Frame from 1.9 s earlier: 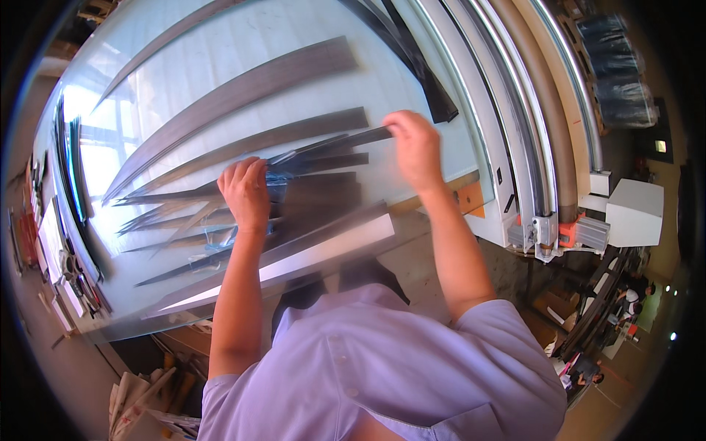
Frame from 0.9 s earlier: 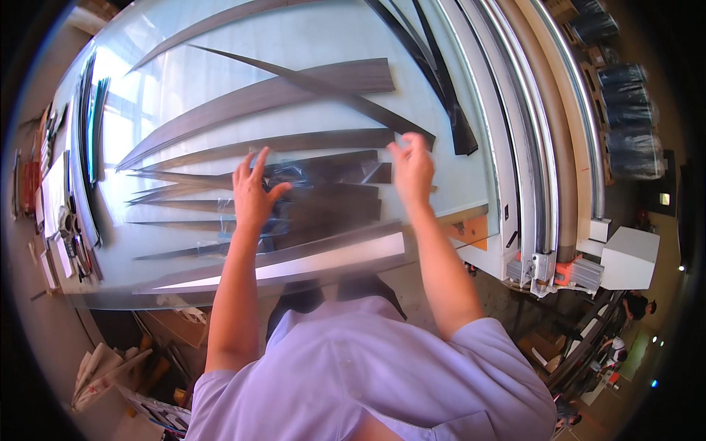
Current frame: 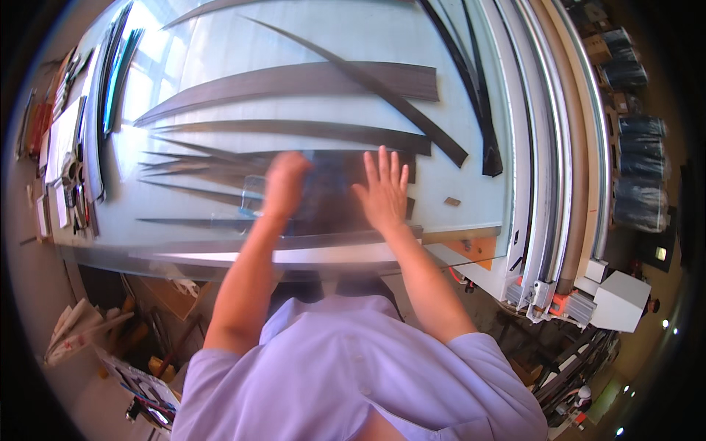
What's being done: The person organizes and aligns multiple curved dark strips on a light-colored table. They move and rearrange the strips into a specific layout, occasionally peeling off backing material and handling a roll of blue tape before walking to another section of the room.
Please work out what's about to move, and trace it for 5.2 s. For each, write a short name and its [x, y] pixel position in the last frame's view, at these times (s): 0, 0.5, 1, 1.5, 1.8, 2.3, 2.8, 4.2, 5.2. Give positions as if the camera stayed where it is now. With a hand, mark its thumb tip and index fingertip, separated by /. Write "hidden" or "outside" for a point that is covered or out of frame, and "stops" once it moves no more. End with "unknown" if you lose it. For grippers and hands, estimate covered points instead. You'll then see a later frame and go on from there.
blue plastic backing film: [303, 187] [283, 190] [291, 172] [301, 154] [304, 157] [167, 177] [138, 216] [92, 198] [132, 203]
stack of dark tapered strips: [303, 224] [292, 222] [301, 188] stops
left hand: [289, 168]/[295, 163] [262, 225]/[264, 200] [273, 188]/[270, 183] [310, 183]/[314, 159] [313, 184]/[317, 171] [115, 200]/[112, 198] [140, 232]/[128, 206] [139, 193]/[126, 171] [174, 210]/[176, 205]
right hand: [358, 186]/[369, 153] [354, 211]/[359, 169] [333, 187]/[342, 153] [325, 173]/[326, 169] [335, 187]/[332, 173] [363, 181]/[380, 149] [382, 176]/[392, 150] [146, 212]/[126, 191] [211, 173]/[197, 166]

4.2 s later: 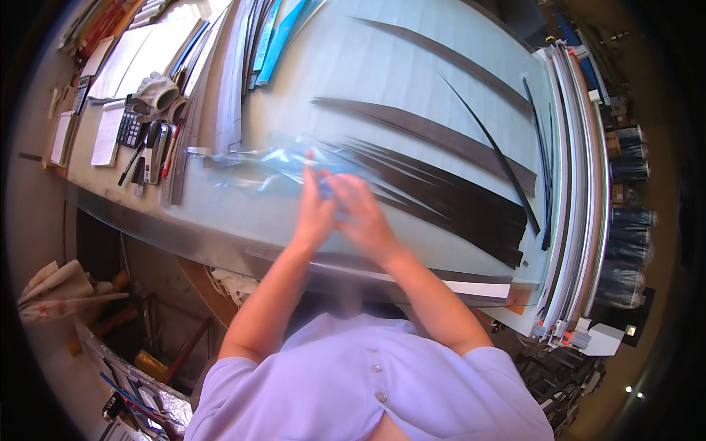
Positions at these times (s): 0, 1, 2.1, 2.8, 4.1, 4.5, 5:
blue plastic backing film: [298, 168] [468, 214] [393, 240] [293, 390] hidden hidden hidden
stack of dark tapered strips: [441, 220] [441, 220] [441, 220] [441, 220] [463, 233] [456, 237] [460, 243]
fanned stack of dark tapered strips: [447, 195] [447, 195] [447, 195] [447, 195] [447, 195] [465, 224] [471, 231]
left hand: [325, 188]/[304, 152] [429, 232]/[427, 227] [397, 244]/[393, 231] [290, 394]/[288, 393] [461, 246]/[470, 231] [453, 246]/[466, 226] [444, 244]/[467, 220]
right hand: [344, 215]/[342, 183] [482, 216]/[475, 207] [429, 278]/[433, 254] [355, 340]/[349, 335] [510, 268]/[514, 263] [508, 264]/[511, 258] [502, 266]/[510, 257]

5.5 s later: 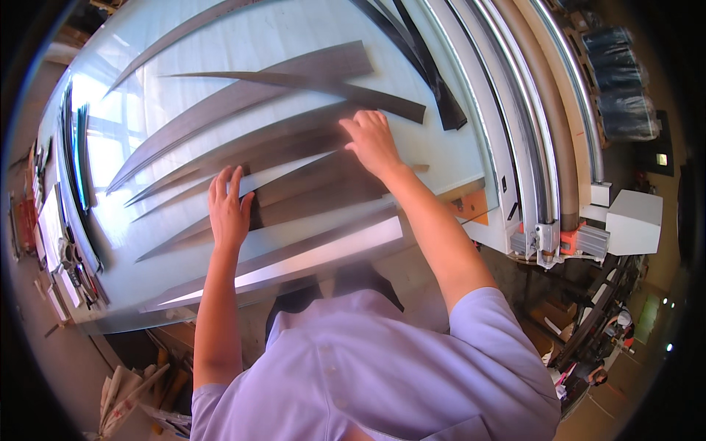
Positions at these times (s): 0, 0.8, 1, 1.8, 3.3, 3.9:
dark tapered strip: [303, 83] [303, 83] [303, 83] [303, 83] [296, 96] [243, 144]
dark tapered strip: hidden [258, 150] [255, 163] [255, 170] [272, 165] [248, 148]
left hand: [250, 196]/[240, 169] [255, 183]/[245, 155] [244, 176]/[246, 155] [251, 222]/[249, 200] [263, 164]/[266, 162] [236, 154]/[240, 129]
right hand: [347, 142]/[348, 131] [349, 136]/[346, 126] [358, 142]/[355, 137] [371, 165]/[369, 151] [396, 124]/[397, 121] [379, 117]/[379, 116]

